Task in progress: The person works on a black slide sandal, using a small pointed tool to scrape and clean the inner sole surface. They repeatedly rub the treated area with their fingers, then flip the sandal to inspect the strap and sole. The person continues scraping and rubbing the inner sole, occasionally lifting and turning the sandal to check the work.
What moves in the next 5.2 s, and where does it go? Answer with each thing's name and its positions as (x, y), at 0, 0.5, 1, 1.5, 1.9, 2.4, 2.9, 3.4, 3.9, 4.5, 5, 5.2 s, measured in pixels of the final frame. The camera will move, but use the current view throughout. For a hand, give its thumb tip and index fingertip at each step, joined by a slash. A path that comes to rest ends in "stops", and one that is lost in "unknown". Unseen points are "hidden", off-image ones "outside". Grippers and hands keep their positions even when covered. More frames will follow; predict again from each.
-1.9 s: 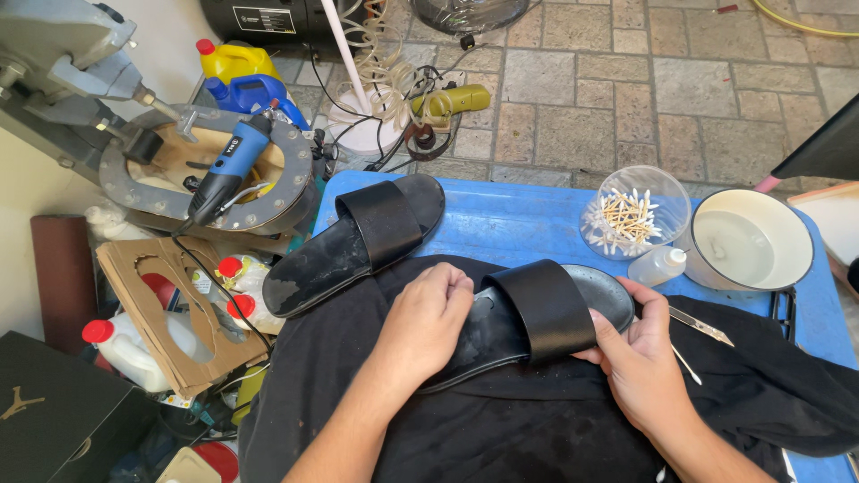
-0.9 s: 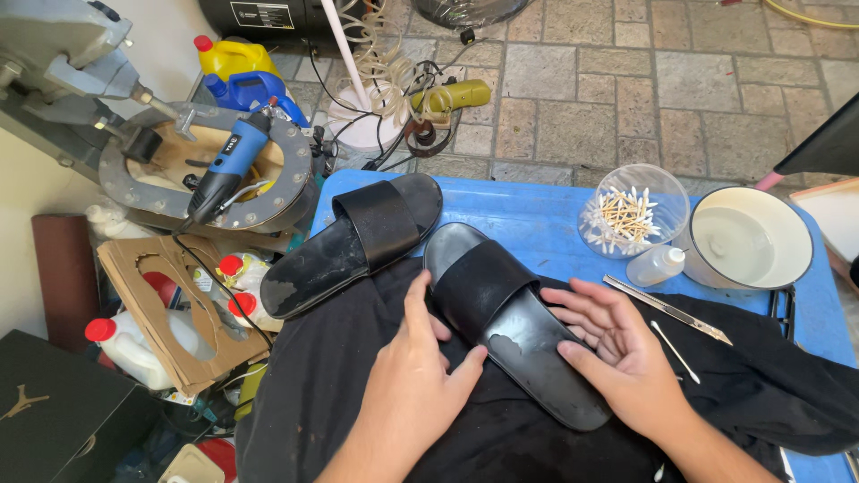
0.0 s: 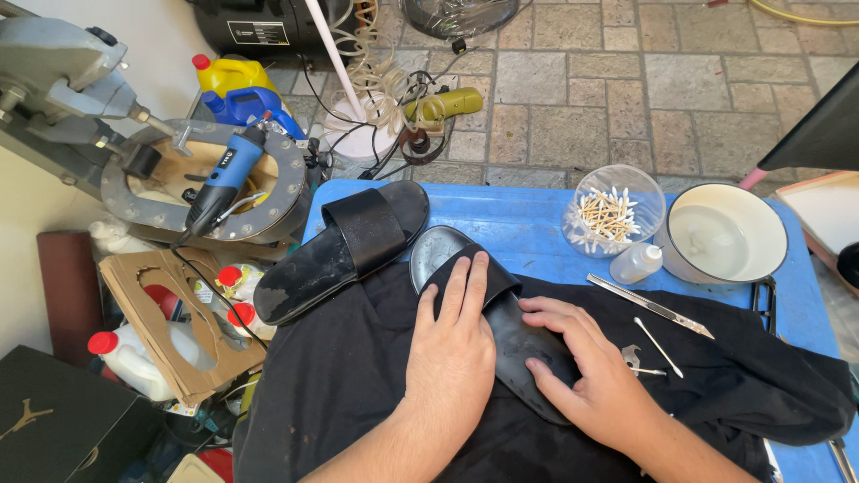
left hand: (482, 342)/(468, 319) (471, 328)/(465, 310) (465, 345)/(455, 339) (479, 335)/(479, 322) (472, 344)/(470, 337) (478, 336)/(476, 325) (476, 347)/(486, 322) (480, 342)/(475, 334) (512, 347)/(505, 325) (413, 284)/(414, 283) (454, 286)/(450, 267) (458, 287)/(452, 266)
right hand: (531, 368)/(529, 322) (530, 372)/(523, 331) (528, 373)/(524, 332) (527, 373)/(525, 333) (527, 373)/(525, 332) (526, 374)/(524, 334) (529, 374)/(524, 333) (503, 428)/(518, 323) (552, 397)/(535, 334) (518, 356)/(520, 335) (511, 361)/(516, 354) (508, 351)/(516, 331)

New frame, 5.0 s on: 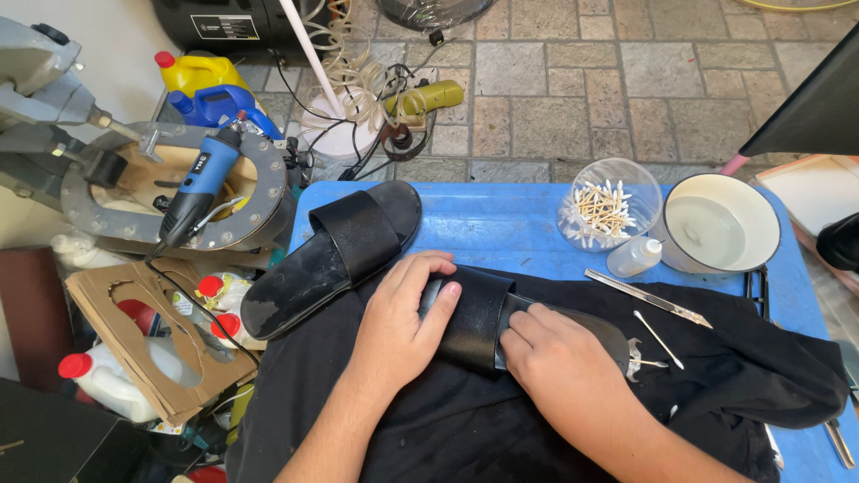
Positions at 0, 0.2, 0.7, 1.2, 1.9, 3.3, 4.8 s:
black slide sandal: (507, 327) (507, 328) (506, 324) (506, 322) (507, 323) (497, 309) (498, 310)
left hand: (451, 288)/(447, 269) (456, 289)/(449, 267) (500, 355)/(503, 315) (510, 350)/(505, 328) (504, 336)/(496, 312) (470, 289)/(448, 254) (466, 292)/(455, 260)
right hand: (511, 360)/(515, 354) (507, 351)/(515, 330) (513, 351)/(522, 320) (520, 345)/(528, 328) (537, 308)/(536, 305) (505, 334)/(516, 324) (503, 329)/(517, 321)

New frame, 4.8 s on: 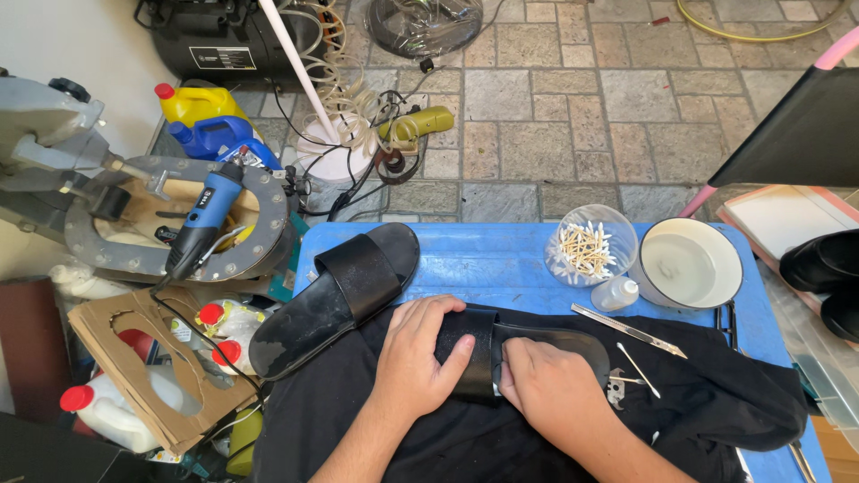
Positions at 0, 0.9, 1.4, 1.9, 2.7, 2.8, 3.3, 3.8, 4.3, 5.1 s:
left hand: (469, 340)/(458, 309) (509, 377)/(498, 365) (504, 367)/(495, 336) (491, 372)/(489, 351) (505, 351)/(493, 321) (505, 351)/(495, 326) (504, 368)/(497, 359) (510, 351)/(502, 328) (499, 366)/(495, 353) (513, 358)/(506, 344)
right hand: (504, 370)/(518, 362) (566, 333)/(561, 347) (545, 350)/(553, 339) (539, 350)/(539, 336) stops

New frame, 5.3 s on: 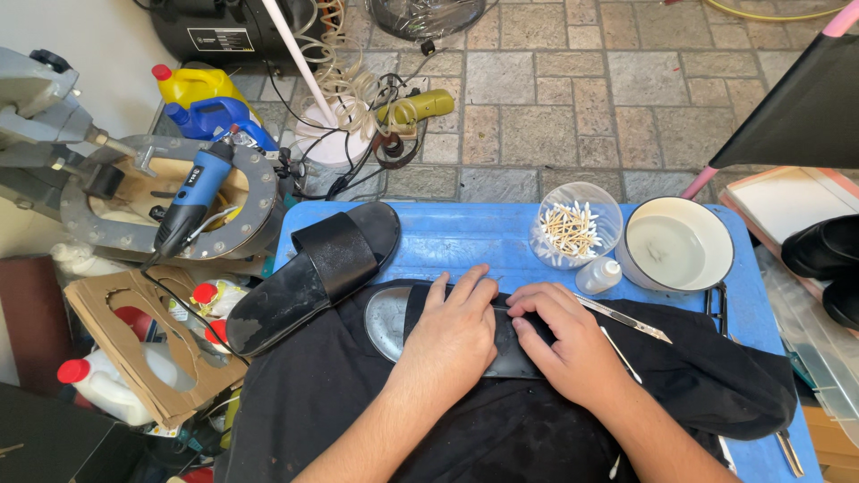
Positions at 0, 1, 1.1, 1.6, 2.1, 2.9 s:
left hand: (489, 343)/(484, 315) (450, 282)/(441, 281) stops
right hand: (518, 327)/(519, 315) (495, 332)/(497, 317) (492, 332)/(500, 314) (490, 336)/(493, 296) (482, 348)/(490, 298) (497, 340)/(484, 301)

